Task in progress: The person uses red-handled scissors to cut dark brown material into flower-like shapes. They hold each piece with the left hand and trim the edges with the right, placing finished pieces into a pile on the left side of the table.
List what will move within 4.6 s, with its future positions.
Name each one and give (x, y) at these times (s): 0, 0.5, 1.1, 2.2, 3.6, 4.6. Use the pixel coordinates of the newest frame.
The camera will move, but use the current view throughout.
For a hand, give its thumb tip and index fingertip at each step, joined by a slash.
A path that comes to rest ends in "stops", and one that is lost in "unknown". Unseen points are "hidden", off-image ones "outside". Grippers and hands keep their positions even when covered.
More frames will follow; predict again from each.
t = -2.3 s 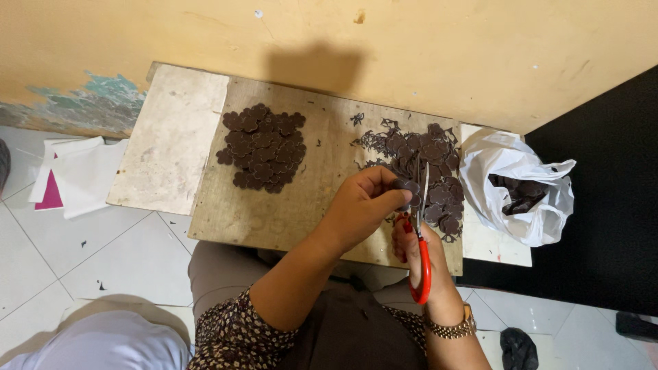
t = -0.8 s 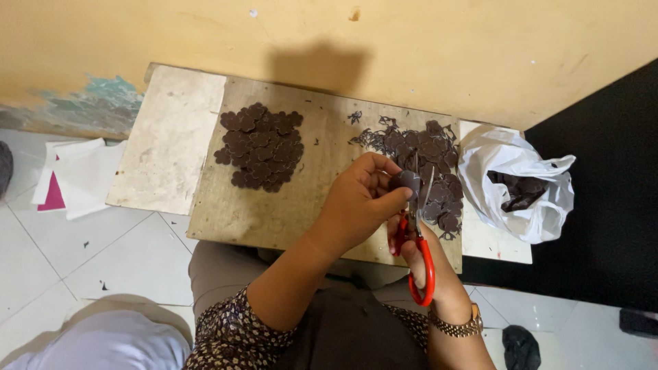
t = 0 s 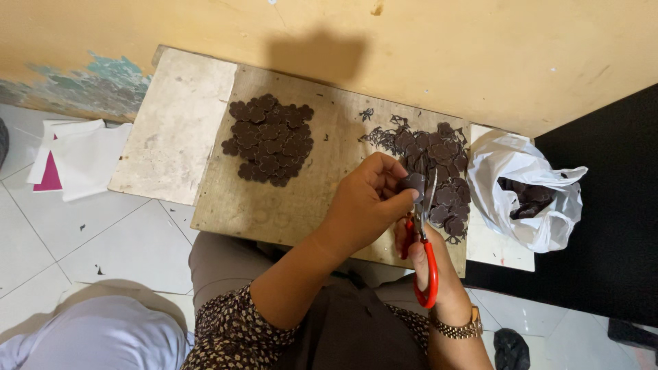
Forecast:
brown flower-shaped piece: (413, 185) (414, 188) (414, 190) (407, 187) (408, 187) (421, 201)
left hand: (414, 195)/(404, 180) (415, 198)/(407, 183) (413, 200)/(406, 186) (408, 202)/(399, 177) (409, 197)/(402, 189) (421, 210)/(416, 208)
right hand: (419, 248)/(400, 244) (424, 260)/(393, 235) (423, 265)/(395, 245) (417, 261)/(400, 245) (416, 254)/(394, 240) (429, 265)/(393, 237)

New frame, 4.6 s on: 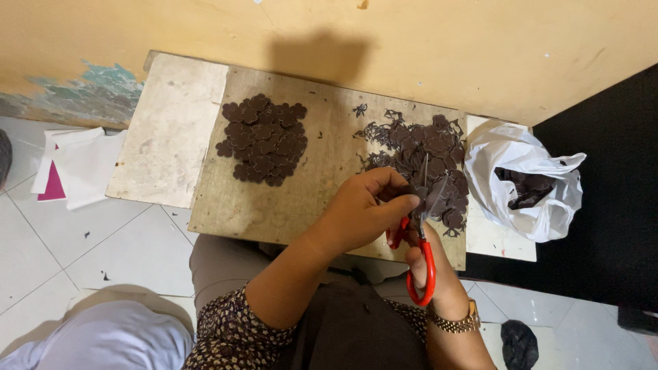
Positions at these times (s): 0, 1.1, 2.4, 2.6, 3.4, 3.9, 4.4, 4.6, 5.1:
red-handled scissors: (421, 228) (425, 225) (418, 225) (416, 226) (417, 225) (417, 223) (403, 208) (392, 212) (434, 190)
brown flower-shaped piece: (413, 194) (418, 196) (405, 193) (403, 193) (397, 190) (391, 183) (391, 177) (388, 177) (407, 137)
left hand: (413, 204)/(409, 202) (415, 199)/(414, 196) (405, 193)/(403, 193) (404, 192)/(402, 193) (400, 191)/(399, 191) (398, 188)/(398, 185) (388, 185)/(396, 173) (387, 184)/(391, 177) (414, 145)/(419, 134)
right hand: (422, 259)/(388, 232) (423, 250)/(398, 235) (419, 248)/(391, 240) (415, 249)/(392, 239) (408, 232)/(399, 244) (404, 227)/(398, 240) (381, 216)/(388, 222) (370, 222)/(379, 225) (399, 201)/(402, 195)

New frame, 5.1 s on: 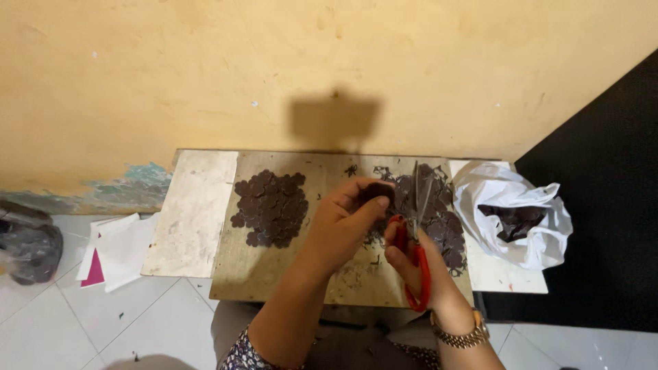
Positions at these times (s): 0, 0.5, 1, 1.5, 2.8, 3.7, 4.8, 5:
red-handled scissors: (415, 234) (428, 249) (415, 245) (418, 250) (420, 266) (417, 264) (415, 250) (397, 248)
brown flower-shaped piece: (377, 194) (400, 200) (382, 199) (386, 204) (400, 226) (400, 233) (389, 223) (363, 242)
left hand: (383, 200)/(387, 191) (406, 214)/(396, 184) (389, 213)/(377, 185) (392, 219)/(377, 189) (400, 238)/(390, 233) (401, 238)/(397, 239) (391, 231)/(395, 227) (369, 244)/(372, 237)
right hand: (386, 248)/(389, 242) (402, 271)/(398, 244) (399, 268)/(396, 255) (411, 272)/(403, 266) (413, 286)/(395, 272) (415, 287)/(392, 273) (404, 255)/(399, 263) (386, 262)/(394, 263)

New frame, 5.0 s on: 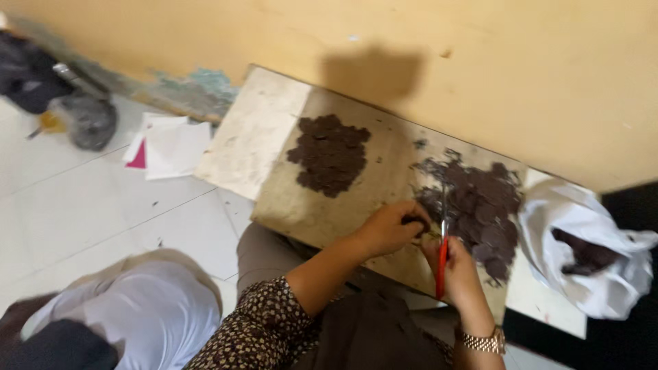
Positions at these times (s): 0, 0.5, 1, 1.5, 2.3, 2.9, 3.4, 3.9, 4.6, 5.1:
red-handled scissors: (443, 238) (442, 248) (458, 247) (464, 247) (474, 254) (462, 235) (457, 229) (451, 227) (449, 227) (441, 225)
brown flower-shaped piece: (414, 221) (320, 173) hidden hidden hidden hidden hidden hidden hidden hidden
brown square with flower outline: hidden hidden hidden hidden hidden hidden (438, 203) (430, 197) (427, 208) (423, 219)
thin brown trimmings: (432, 187) (432, 187) (472, 195) (472, 194) (461, 172) (464, 183) (478, 210) stops
left hand: (421, 225)/(425, 219) (364, 204)/(340, 167) (418, 253)/(408, 202) (453, 222)/(449, 191) (459, 180)/(453, 142) (449, 203)/(447, 181) (446, 204)/(444, 188) (446, 194)/(440, 185) (433, 206)/(436, 194) (439, 217)/(436, 210)
right hand: (427, 247)/(433, 251) (425, 244)/(434, 241) (447, 243)/(455, 239) (452, 236)/(464, 234) (461, 242)/(471, 240) (452, 234)/(465, 229) (445, 226)/(461, 225) (445, 229)/(460, 226) (443, 230)/(458, 226) (434, 228)/(453, 223)

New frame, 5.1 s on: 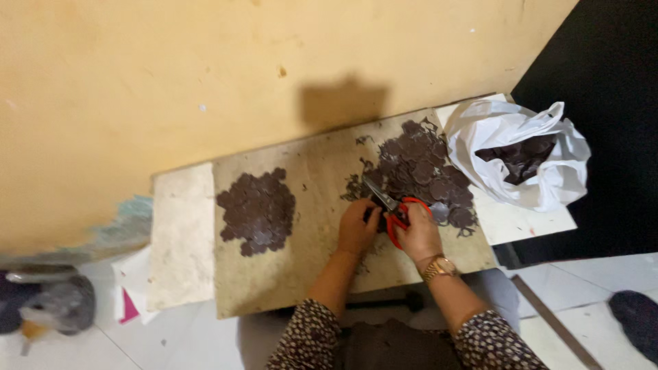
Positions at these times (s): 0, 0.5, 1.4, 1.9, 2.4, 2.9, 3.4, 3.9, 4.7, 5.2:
red-handled scissors: (392, 209) (391, 207) (391, 206) (391, 206) (391, 207) (396, 207) (484, 145) (461, 145) (521, 184) (429, 203)
brown square with flower outline: (371, 215) (368, 208) (365, 204) (359, 199) (335, 198) (351, 189) (403, 114) (389, 163) (409, 185) (375, 162)
left hand: (382, 204)/(377, 200) (379, 201)/(372, 197) (377, 203)/(370, 200) (364, 194)/(361, 192) (332, 191)/(328, 192) (343, 191)/(342, 192) (381, 136)/(377, 126) (376, 174)/(379, 165) (376, 195)/(375, 190) (370, 172)/(374, 173)
right hand: (388, 215)/(400, 200) (386, 216)/(399, 200) (391, 219)/(400, 199) (390, 219)/(400, 200) (391, 219)/(400, 201) (392, 216)/(402, 198) (455, 145)/(445, 151) (411, 166)/(428, 162) (436, 185)/(465, 180) (397, 221)/(394, 207)

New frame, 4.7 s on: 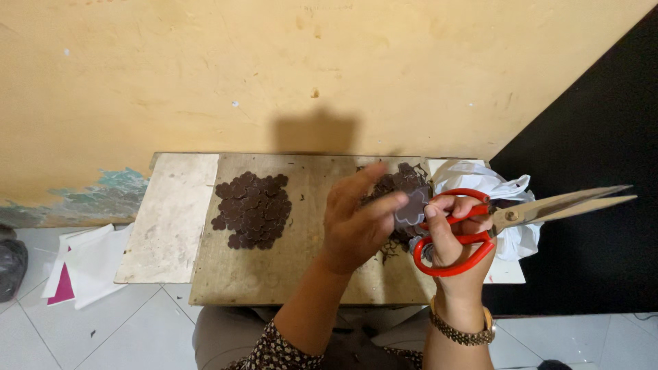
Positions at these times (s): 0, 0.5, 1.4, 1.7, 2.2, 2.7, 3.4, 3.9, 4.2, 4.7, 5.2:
red-handled scissors: (499, 221) (421, 228) (408, 229) (410, 228) (406, 230) stops
brown square with flower outline: (411, 207) (388, 181) (393, 198) (392, 198) (388, 198) (387, 196) (380, 188) (384, 190) stops
left hand: (390, 204)/(392, 199) (382, 189)/(384, 191) (397, 201)/(388, 205) (395, 201)/(387, 207) (390, 203)/(382, 207) (390, 201)/(384, 204) (386, 195)/(383, 197) (389, 201)/(383, 205) (388, 201)/(381, 206) (388, 206)/(385, 196) (388, 206)/(384, 197)
right hand: (433, 210)/(457, 211) (391, 237)/(389, 226) (394, 239)/(379, 236) (408, 238)/(377, 240) (401, 249)/(382, 239) (402, 243)/(386, 246) (397, 242)/(388, 245) (395, 248)/(390, 249) (399, 245)/(390, 251) (393, 251)/(396, 254) (399, 249)/(393, 254)

